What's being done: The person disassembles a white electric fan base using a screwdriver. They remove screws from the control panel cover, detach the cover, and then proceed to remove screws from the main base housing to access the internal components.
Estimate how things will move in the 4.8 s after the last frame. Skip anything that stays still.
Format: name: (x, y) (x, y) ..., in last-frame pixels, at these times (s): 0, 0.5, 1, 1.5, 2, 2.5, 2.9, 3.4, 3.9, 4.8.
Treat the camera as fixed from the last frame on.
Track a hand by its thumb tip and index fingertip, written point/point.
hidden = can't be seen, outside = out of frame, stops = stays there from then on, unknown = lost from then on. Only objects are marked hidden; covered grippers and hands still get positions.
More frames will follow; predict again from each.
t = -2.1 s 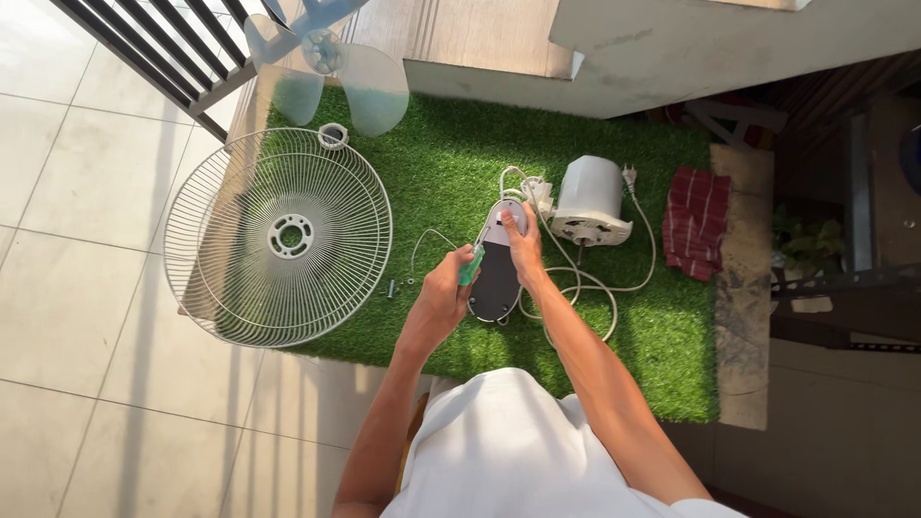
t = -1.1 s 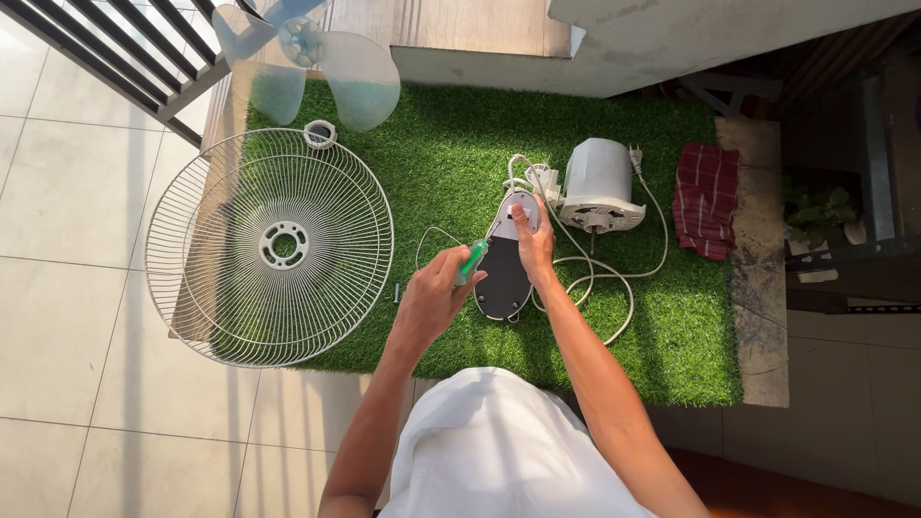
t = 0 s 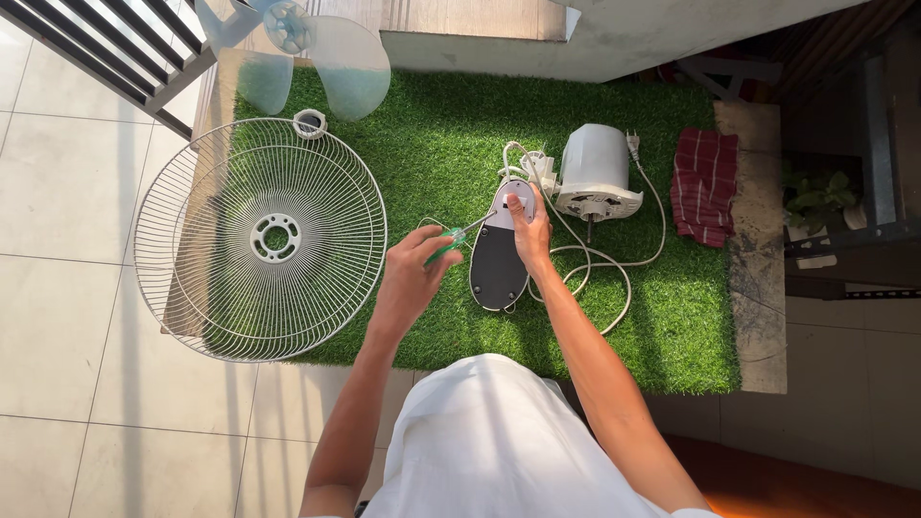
green-handled screwdriver: (455, 237) (474, 238) (467, 219) (479, 241) (439, 245) (398, 257) (406, 259) (487, 249) (497, 240) (535, 247)
white fan base with black bottom plate: (501, 255) (502, 254) (502, 257) (489, 248) (460, 240) (480, 248) (497, 246) (448, 238) (448, 238) (483, 245)
small white slotted cover plate: (511, 206) (510, 204) (512, 204) (426, 203) stops
left hand: (457, 252)/(453, 237) (473, 260)/(464, 244) (492, 218)/(474, 215) (495, 252)/(469, 246) (454, 248)/(437, 239) (384, 267)/(384, 259) (409, 288)/(402, 277) (448, 290)/(445, 275) (432, 297)/(432, 291) (439, 271)/(434, 263)
right hand: (511, 198)/(530, 184) (510, 197)/(529, 185) (511, 197)/(529, 186) (509, 215)/(522, 189) (456, 236)/(473, 192) (505, 251)/(505, 210) (530, 248)/(542, 212) (477, 247)/(469, 246) (487, 247)/(487, 252) (512, 252)/(523, 245)

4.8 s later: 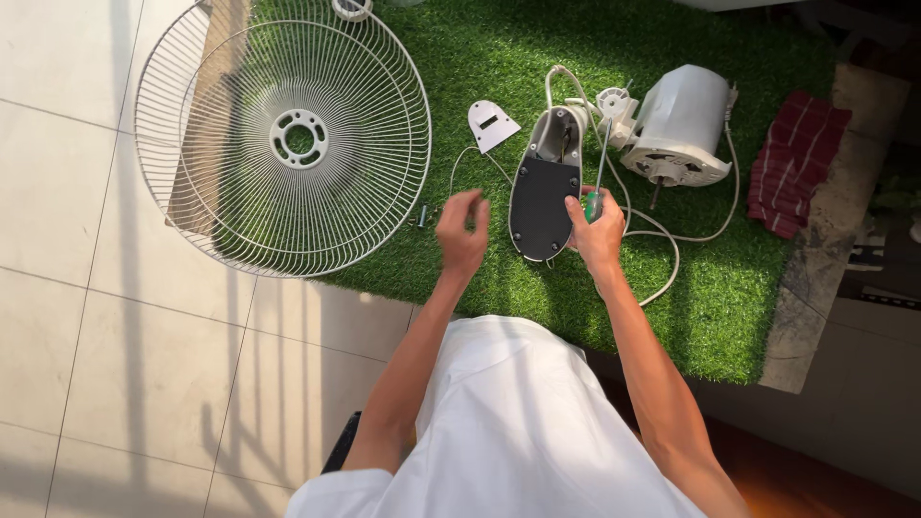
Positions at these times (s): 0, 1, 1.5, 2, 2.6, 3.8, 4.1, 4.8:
green-handled screwdriver: (594, 199) (629, 178) (628, 178) (627, 174) (624, 181) (630, 243) (607, 249) (605, 256)
white fan base with black bottom plate: (547, 191) (585, 191) (589, 186) (588, 177) (585, 185) (577, 199) (564, 196) (570, 188)
small white slotted cover plate: (491, 125) (496, 119) (488, 105) (488, 26) (488, 34) stops
left hand: (483, 206)/(478, 195) (509, 148)/(496, 98) (482, 116)/(487, 105) (482, 41)/(486, 32) (538, 106)/(531, 89) (563, 208)/(559, 166) (557, 193)/(550, 165) (564, 190)/(552, 156)
right hand: (568, 199)/(580, 192) (607, 171)/(617, 173) (607, 170)/(615, 175) (607, 167)/(612, 173) (604, 174)/(613, 171) (609, 243)/(611, 228) (598, 260)/(611, 234) (595, 269)/(601, 245)

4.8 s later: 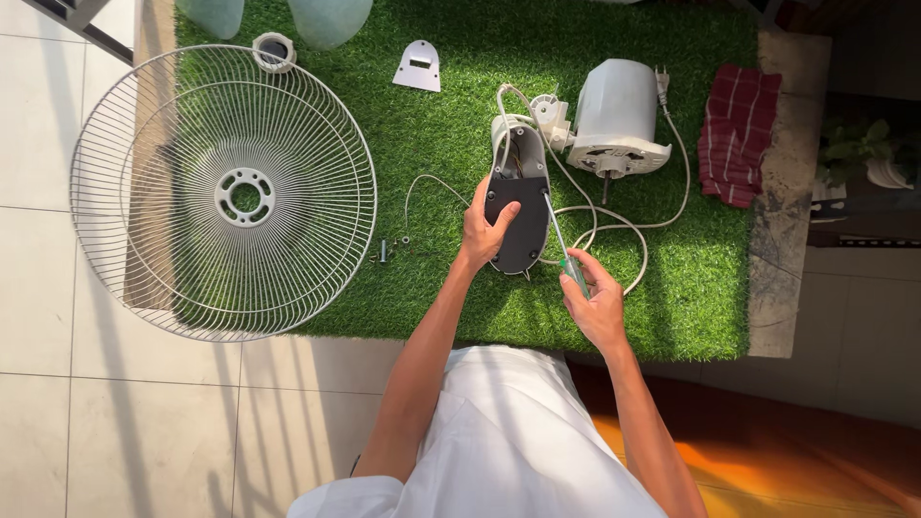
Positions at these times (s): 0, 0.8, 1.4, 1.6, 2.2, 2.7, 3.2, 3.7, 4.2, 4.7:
green-handled screwdriver: (570, 262) (587, 232) (588, 227) (583, 225) (593, 241) (593, 233) stops
right hand: (562, 277)/(565, 252) (592, 243)/(582, 231) (597, 241)/(583, 213) (593, 247)/(588, 214) (605, 237)/(589, 238) (603, 243)/(591, 217) (600, 244)/(600, 219) (604, 241)/(593, 234) (604, 236)/(616, 217) (603, 244)/(609, 228)

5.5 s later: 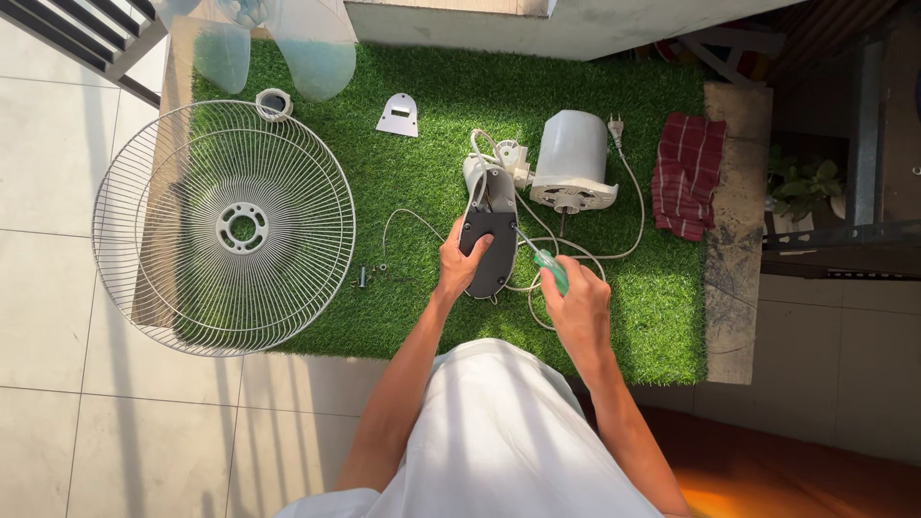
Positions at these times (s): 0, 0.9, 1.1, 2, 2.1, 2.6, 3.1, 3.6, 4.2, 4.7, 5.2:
left hand: (490, 236)/(477, 213) (490, 236)/(478, 216) (490, 236)/(477, 215) (489, 235)/(477, 214) (489, 236)/(477, 215) (489, 233)/(476, 211) (487, 231)/(474, 211) (491, 234)/(470, 204) (510, 232)/(510, 203) (500, 230)/(473, 192) (498, 229)/(470, 192)

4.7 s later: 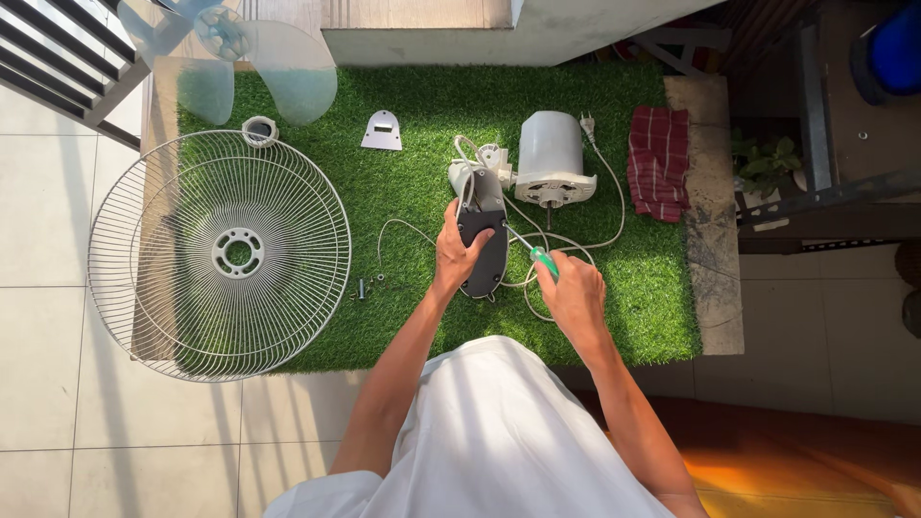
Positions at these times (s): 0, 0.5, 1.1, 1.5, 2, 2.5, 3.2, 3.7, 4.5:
left hand: (490, 232)/(460, 199) (488, 231)/(458, 199) (488, 231)/(456, 200) (487, 232)/(455, 201) (488, 232)/(454, 200) (494, 236)/(476, 207) (499, 231)/(500, 218) stops
right hand: (538, 264)/(548, 262) (534, 266)/(545, 251) (546, 274)/(548, 250) (549, 264)/(555, 256) (537, 278)/(542, 257) (543, 276)/(547, 256) (547, 285)/(539, 263) (540, 276)/(548, 258) (538, 274)/(547, 258)

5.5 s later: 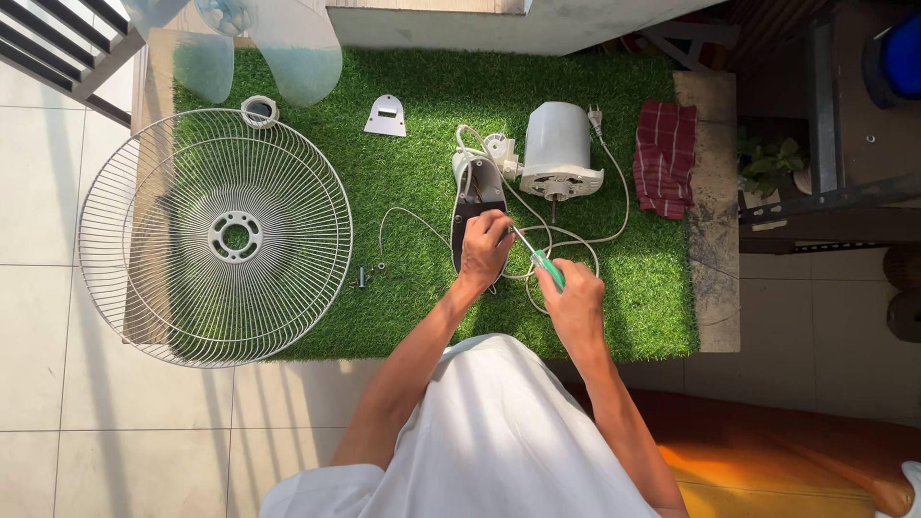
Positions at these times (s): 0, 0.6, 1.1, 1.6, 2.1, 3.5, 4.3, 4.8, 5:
green-handled screwdriver: (540, 258) (540, 251) (543, 254) (553, 252) (567, 255) (507, 259) (439, 274) (428, 289) (424, 285)
small dark screw: hidden hidden hidden (513, 221) (491, 221) hidden hidden hidden hidden
left hand: (516, 232)/(511, 221) (512, 225)/(513, 221) (500, 222)/(514, 210) (512, 220)/(514, 212) (493, 229)/(490, 216) (389, 304)/(381, 296) (441, 284)/(439, 267) (429, 298)/(421, 282) (428, 295)/(419, 279)
right hand: (540, 271)/(552, 261) (541, 261)/(554, 253) (545, 277)/(544, 257) (552, 263)/(560, 248) (584, 257)/(576, 253) (515, 285)/(507, 261) (480, 230)/(503, 199) (482, 226)/(488, 207) (479, 225)/(488, 206)

